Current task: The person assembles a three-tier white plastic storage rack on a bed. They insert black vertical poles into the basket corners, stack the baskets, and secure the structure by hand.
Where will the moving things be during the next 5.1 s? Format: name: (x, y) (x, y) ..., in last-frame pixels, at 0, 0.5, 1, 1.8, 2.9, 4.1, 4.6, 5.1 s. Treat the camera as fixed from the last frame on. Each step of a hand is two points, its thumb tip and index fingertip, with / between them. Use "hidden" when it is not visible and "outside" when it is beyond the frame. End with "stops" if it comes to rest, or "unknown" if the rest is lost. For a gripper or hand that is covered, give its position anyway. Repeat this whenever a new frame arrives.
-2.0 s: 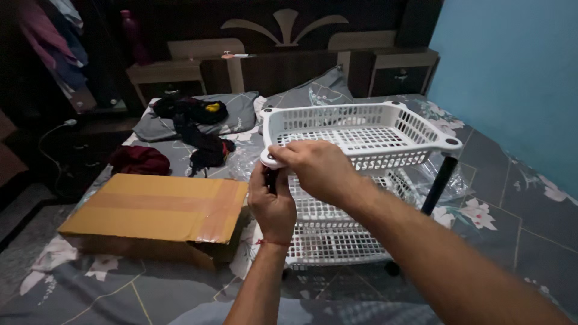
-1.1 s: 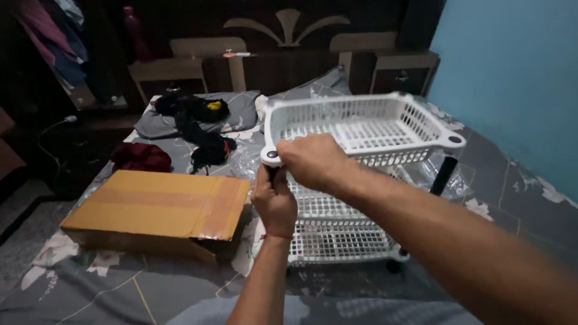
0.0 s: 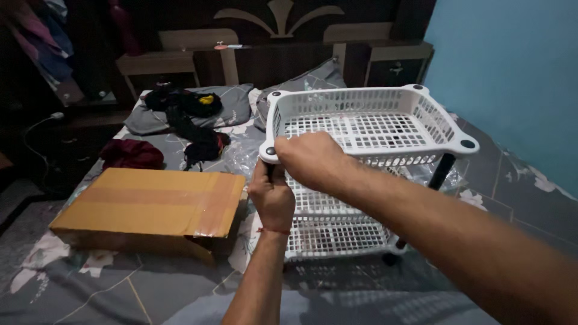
white plastic basket: (361, 128) (366, 123) (363, 122) (368, 127) (350, 130) (349, 130) (354, 130) (388, 115)
white wheeled rack with black poles: (341, 208) (341, 207) (343, 207) (361, 207) (357, 204) (349, 203) (347, 204) (370, 193)
left hand: (279, 159)/(277, 152) (265, 139)/(279, 148) (263, 143)/(281, 134) (300, 150)/(269, 135) (432, 153)/(433, 141) (441, 162)/(462, 139) (430, 146)/(399, 158) (383, 116)/(372, 134)
right hand: (290, 158)/(293, 151) (292, 153)/(296, 151) (293, 157)/(296, 155) (423, 160)/(466, 139) (439, 155)/(434, 153) (422, 165)/(426, 166) (429, 163)/(424, 171) (400, 187)/(397, 190)

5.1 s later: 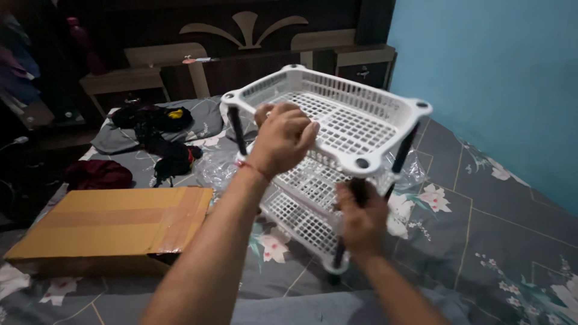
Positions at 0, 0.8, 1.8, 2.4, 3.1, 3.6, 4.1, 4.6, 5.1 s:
white plastic basket: (327, 122) (300, 135) (297, 140) (297, 139) (294, 135) (281, 129) (304, 132) (281, 138) (281, 138)
white wheeled rack with black poles: (312, 197) (309, 215) (309, 222) (310, 223) (300, 221) (286, 225) (298, 210) (285, 212) (285, 212)
left hand: (316, 124)/(312, 141) (339, 168)/(354, 150) (367, 166)/(375, 151) (363, 171)/(374, 149) (345, 174)/(368, 150) (343, 164)/(332, 160) (288, 162)/(293, 163) (287, 169)/(295, 149) (362, 157)/(376, 135)
right hand: (341, 189)/(341, 191) (371, 193)/(397, 174) (359, 179)/(370, 165) (353, 181)/(355, 186) (344, 187)/(349, 198) (296, 212)/(302, 218) (283, 224)/(295, 203) (358, 162)/(359, 159) (357, 165)/(353, 172)

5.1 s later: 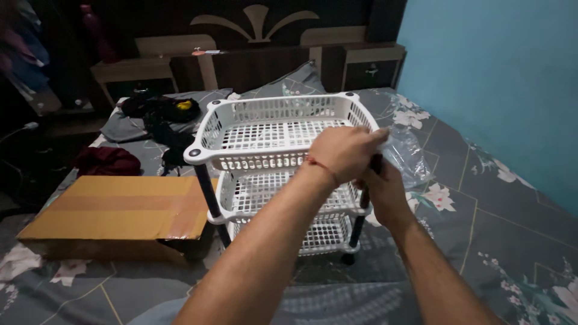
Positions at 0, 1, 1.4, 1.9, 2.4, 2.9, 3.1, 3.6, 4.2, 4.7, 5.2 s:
white wheeled rack with black poles: (289, 208) (288, 207) (288, 207) (284, 206) (283, 206) (286, 207) (287, 206) (283, 195) (282, 203) (284, 209) (283, 210)
left hand: (369, 154)/(385, 132) (361, 152)/(382, 135) (357, 155)/(380, 138) (366, 160)/(373, 144) (358, 166)/(375, 144) (355, 162)/(375, 136) (359, 159)/(367, 141) (361, 159)/(363, 140) (362, 165)/(362, 143) (362, 172)/(354, 166) (360, 169)/(352, 168)
right hand: (364, 162)/(360, 169) (363, 157)/(359, 170) (354, 164)/(359, 167) (349, 171)/(352, 174) (346, 177)/(352, 181) (364, 184)/(372, 167) (407, 193)/(412, 182) (359, 171)/(352, 160) (358, 162)/(351, 159) (367, 170)/(364, 173) (355, 190)/(351, 188)

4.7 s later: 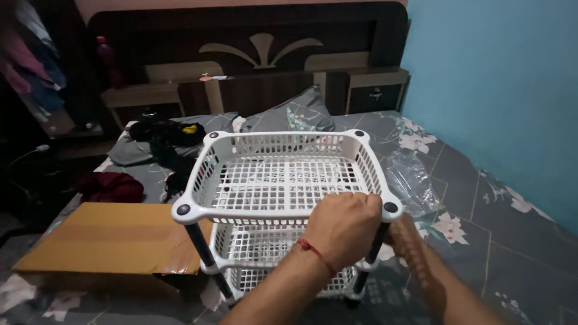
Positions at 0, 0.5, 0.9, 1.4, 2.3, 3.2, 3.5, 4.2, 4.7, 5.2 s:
white plastic basket: (287, 179) (286, 177) (282, 173) (287, 179) (273, 179) (287, 179) (289, 178) (292, 174) (291, 180) (288, 183)
white wheeled rack with black poles: (289, 255) (288, 255) (286, 251) (291, 259) (293, 264) (294, 259) (295, 256) (297, 256) (296, 264) (290, 266)
left hand: (376, 223)/(366, 216) (373, 220)/(364, 217) (368, 214)/(362, 208) (373, 215)/(365, 207) (337, 198)/(320, 208) (365, 191)/(354, 202) (360, 192)/(352, 201) (368, 193)/(352, 201) (388, 196)/(361, 195) (388, 146)/(367, 153)
right hand: (377, 207)/(374, 210) (364, 228)/(360, 225) (371, 228)/(356, 221) (361, 224)/(365, 230) (328, 222)/(329, 230) (355, 210)/(354, 224) (355, 207)/(353, 216) (357, 231)/(360, 233) (357, 235)/(362, 230) (360, 183)/(350, 177)

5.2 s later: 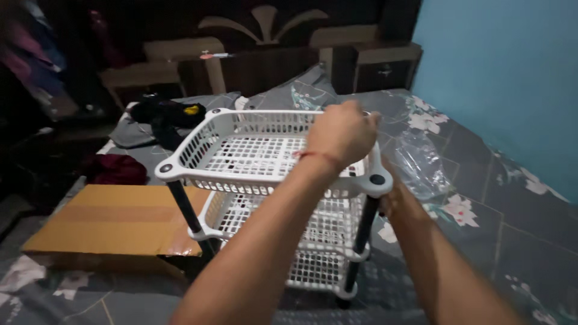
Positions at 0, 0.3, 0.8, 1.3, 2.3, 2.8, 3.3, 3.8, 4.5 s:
white plastic basket: (278, 153) (277, 158) (273, 162) (274, 151) (282, 138) (276, 139) (285, 154) (291, 113) (380, 47)
white wheeled rack with black poles: (282, 233) (282, 238) (278, 243) (280, 240) (288, 226) (272, 232) (283, 233) (277, 230) (280, 221)
left hand: (378, 114)/(359, 123) (383, 126)/(372, 125) (381, 132)/(376, 130) (382, 106)/(368, 109) (239, 172)/(233, 175) (241, 165)/(230, 143) (211, 165)/(205, 166) (206, 169)/(201, 183) (186, 164)/(182, 173)
right hand: (354, 155)/(345, 150) (341, 159)/(336, 155) (343, 154)/(337, 152) (345, 148)/(340, 147) (360, 114)/(358, 105) (246, 177)/(239, 145) (193, 166)/(215, 157) (165, 146)/(208, 141) (373, 16)/outside

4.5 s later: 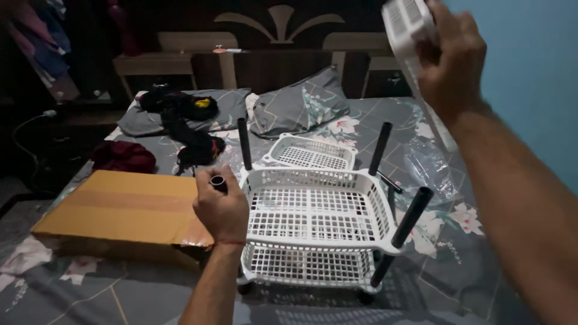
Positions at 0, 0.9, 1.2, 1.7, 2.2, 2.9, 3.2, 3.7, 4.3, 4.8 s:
white plastic basket: (419, 65) (429, 217) stops
white wheeled rack with black poles: (312, 227) (315, 207) (316, 199) (315, 200) (315, 223) (321, 235) (315, 239) stops
white plastic basket: (310, 156) (310, 156) (317, 157) (332, 131) (316, 29) (286, 150) (306, 147) (322, 156) (323, 157) (318, 162)
left hand: (226, 167)/(220, 175) (221, 175)/(214, 183) (216, 179)/(210, 187) (230, 171)/(226, 177) (240, 169)/(235, 174) (254, 183)/(246, 189) (250, 182)/(237, 180) (248, 183)/(222, 169) (242, 184)/(227, 171) (230, 203)/(211, 178)
right hand: (424, 39)/(425, 16) (348, 186)/(348, 167) (340, 191)/(339, 180) (356, 145)/(366, 147) (384, 69)/(393, 70) (360, 175)/(368, 170) (388, 176)/(391, 171) (389, 184)/(392, 180) (385, 194)/(390, 190) (390, 203)/(412, 155)

